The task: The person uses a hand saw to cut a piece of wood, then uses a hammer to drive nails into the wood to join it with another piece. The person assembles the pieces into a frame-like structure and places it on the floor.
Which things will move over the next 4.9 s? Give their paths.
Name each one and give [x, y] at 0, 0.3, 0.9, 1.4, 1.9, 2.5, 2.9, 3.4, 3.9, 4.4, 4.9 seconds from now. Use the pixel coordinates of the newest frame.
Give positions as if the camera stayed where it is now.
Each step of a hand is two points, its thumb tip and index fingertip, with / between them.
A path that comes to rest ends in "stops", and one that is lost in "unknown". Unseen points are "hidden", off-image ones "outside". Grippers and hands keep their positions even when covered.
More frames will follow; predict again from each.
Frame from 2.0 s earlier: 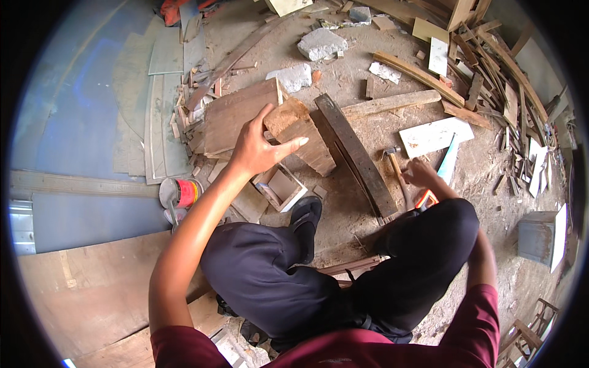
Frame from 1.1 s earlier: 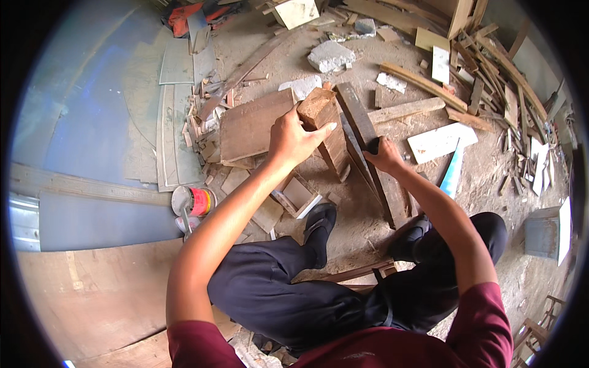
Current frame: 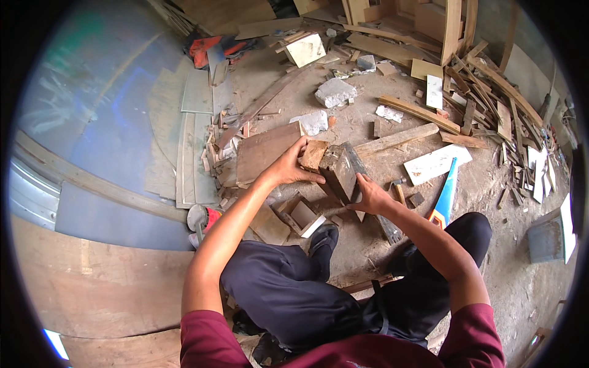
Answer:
reddish-brown wooden post: [315, 160] [320, 166] [334, 168] [329, 174] [313, 174] [316, 177] [316, 174] [315, 175] [304, 172] [314, 178] [322, 174]
dark brown wooden post: [343, 175] [343, 178] [354, 172] [348, 176] [346, 170] [335, 177] [329, 176] [332, 173] [335, 163] [341, 174] [341, 160]
weathered grey plank: [384, 219] [384, 219] [384, 219] [384, 219] [361, 180] [371, 164] [386, 179] [394, 130] [423, 168] stops
long pale wooden beam: [397, 139] [397, 139] [397, 139] [397, 139] [397, 139] [397, 139] [397, 139] [397, 139] [397, 139] [397, 139] [366, 105]
left hand: [324, 181]/[322, 142] [333, 191]/[332, 153] [347, 187]/[342, 152] [343, 183]/[335, 151] [327, 185]/[323, 160] [326, 181]/[319, 151] [327, 181]/[318, 148] [328, 182]/[320, 149] [327, 194]/[317, 156] [332, 186]/[327, 163] [338, 196]/[329, 158]
right hand: [351, 207]/[358, 171] [353, 208]/[355, 173] [348, 201]/[351, 163] [372, 199]/[374, 163] [364, 210]/[383, 196] [376, 192]/[381, 185] [362, 204]/[367, 178] [388, 160]/[396, 136] [437, 184]/[436, 167] [374, 159]/[369, 141] [359, 117]/[352, 94]

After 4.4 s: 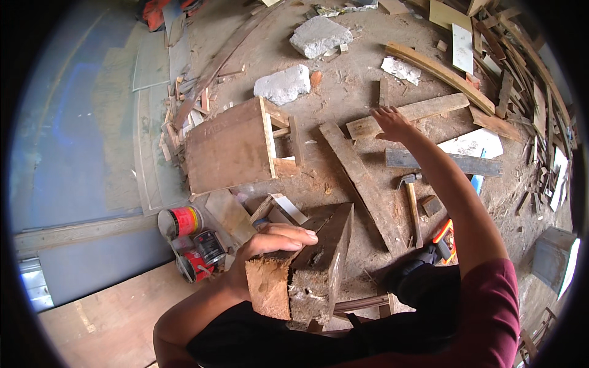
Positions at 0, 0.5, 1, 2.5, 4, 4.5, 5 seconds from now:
reddish-brown wooden post: [271, 281] [289, 253] [296, 279] [292, 300] [287, 285] [292, 294] [294, 294]
dark brown wooden post: [322, 262] [330, 256] [319, 283] [314, 305] [310, 296] [312, 303] [315, 302]
long pale wooden beam: [410, 113] [382, 80] [391, 358] [383, 346] [333, 305] [337, 302] [353, 294]
left hand: [304, 284]/[295, 245] [317, 288]/[302, 222] [318, 295]/[298, 207] [290, 295]/[259, 228] [286, 290]/[260, 207] [304, 301]/[280, 218] [315, 299]/[298, 227]
right hand: [379, 134]/[374, 108] [364, 96]/[353, 54] [363, 331]/[282, 302] [328, 320]/[273, 252] [323, 292]/[272, 241] [331, 296]/[286, 245] [341, 294]/[304, 244]

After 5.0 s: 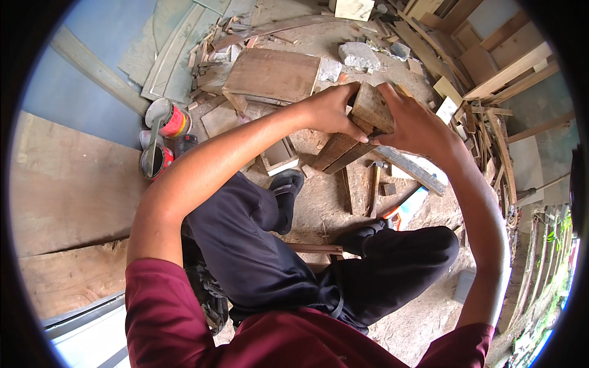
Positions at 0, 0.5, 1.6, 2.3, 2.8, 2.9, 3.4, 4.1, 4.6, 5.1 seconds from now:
reddish-brown wooden post: [334, 149] [334, 148] [334, 145] [339, 140] [343, 136] [343, 135] [339, 128] [328, 125] [335, 125] [332, 127]
dark brown wooden post: [350, 156] [352, 156] [352, 152] [358, 147] [352, 147] [354, 147] [378, 147] [433, 164] [449, 181] [454, 179]
long pale wooden beam: [400, 121] [402, 124] [401, 121] [426, 135] [427, 139] [426, 137] [422, 125] [421, 115] [419, 122] [416, 120]
left hand: [364, 140]/[369, 98] [362, 139]/[367, 99] [366, 130]/[373, 86] [353, 126]/[356, 84] [340, 122]/[349, 83] [337, 120]/[345, 81] [324, 109]/[330, 69] [305, 105]/[307, 67] [312, 102]/[316, 64] [305, 101]/[306, 63]
right hand: [381, 140]/[384, 94] [381, 142]/[386, 97] [380, 138]/[383, 95] [384, 145]/[406, 121] [356, 149]/[367, 117] [355, 146]/[367, 114] [380, 156]/[389, 133] [437, 171]/[450, 144] [460, 185]/[468, 165] [468, 184]/[472, 166]

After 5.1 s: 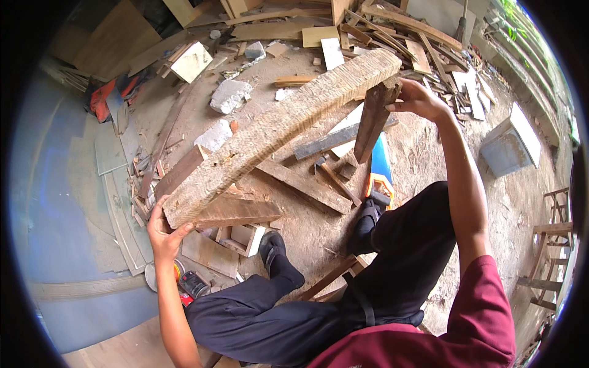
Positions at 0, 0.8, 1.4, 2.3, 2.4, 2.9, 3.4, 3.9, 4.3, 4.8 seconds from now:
reddish-brown wooden post: [230, 212] [233, 211] [233, 213] [236, 210] stops
dark brown wooden post: [374, 120] [374, 130] [377, 129] [372, 130] [373, 129] [371, 135] [362, 142] [362, 141] [366, 138] [374, 132]
long pale wooden beam: [283, 122] [290, 126] [288, 130] [285, 124] [288, 124] [288, 125] [297, 124] [292, 122] [287, 125] [294, 122]
left hand: [191, 224]/[170, 194] [194, 220]/[174, 187] [211, 219]/[185, 181] [184, 189]/[181, 178] [186, 189]/[184, 177] [188, 189]/[186, 177] [196, 184]/[191, 173] [193, 182]/[189, 170] [192, 183]/[187, 171] [187, 186]/[184, 173]
right hand: [390, 109]/[378, 87] [379, 106]/[382, 83] [414, 73]/[403, 56] [410, 61]/[397, 62] [417, 63]/[398, 63] [416, 65]/[408, 66] [405, 73]/[386, 77] [403, 69]/[389, 70] [408, 64]/[399, 69] [425, 61]/[409, 66]

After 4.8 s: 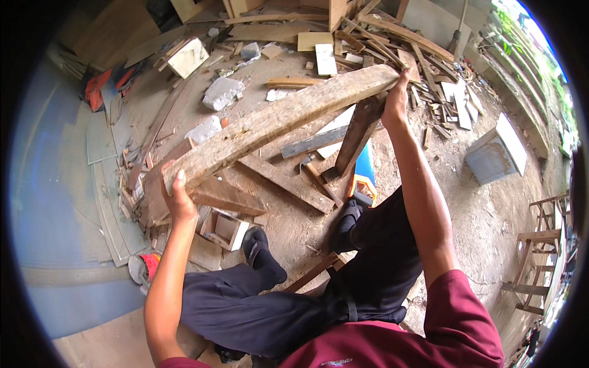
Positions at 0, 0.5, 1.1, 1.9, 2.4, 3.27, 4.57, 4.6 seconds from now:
reddish-brown wooden post: [225, 197] [223, 198] [224, 198] [219, 201] [207, 197] [202, 204] [222, 203] [222, 203]
long pale wooden beam: [283, 118] [280, 116] [282, 119] [274, 124] [264, 123] [263, 124] [285, 117] [286, 117]
left hand: [178, 173]/[176, 161] [171, 179]/[170, 168] [178, 184]/[169, 160] [159, 178]/[166, 168] [159, 169]/[163, 159] [196, 179]/[167, 155] [255, 174]/[233, 107] [269, 168]/[251, 101]
right hand: [410, 68]/[397, 73] [409, 64]/[378, 65] [404, 65]/[375, 68] [389, 76]/[379, 70] [385, 78]/[375, 70] [396, 77]/[383, 68] [353, 113]/[369, 86] [354, 112]/[369, 86]

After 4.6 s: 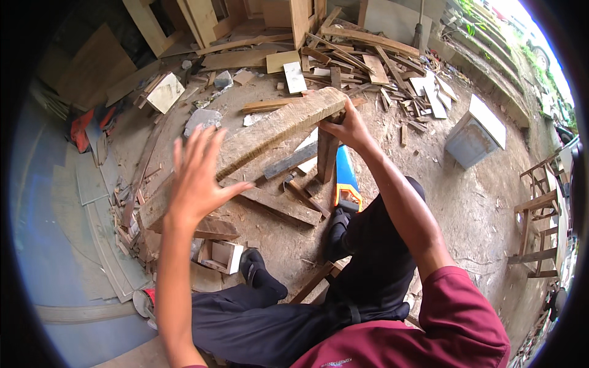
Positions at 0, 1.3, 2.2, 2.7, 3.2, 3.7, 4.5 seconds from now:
reddish-brown wooden post: [212, 228] [212, 228] [193, 218] [196, 218] [195, 220] [192, 222] [189, 223]
long pale wooden beam: [258, 138] [256, 137] [240, 143] [244, 143] [243, 145] [236, 149] [234, 152]
left hand: [247, 186]/[221, 129] [187, 169]/[167, 147] [146, 196]/[150, 192] [142, 198]/[144, 193] [147, 198]/[153, 192] [140, 197]/[153, 188] [140, 199]/[141, 191]
right hand: [319, 122]/[330, 94] [333, 111]/[332, 81] [329, 111]/[349, 72] [327, 116]/[339, 85] [358, 108]/[351, 85] [355, 84]/[350, 82] [345, 89]/[346, 76]

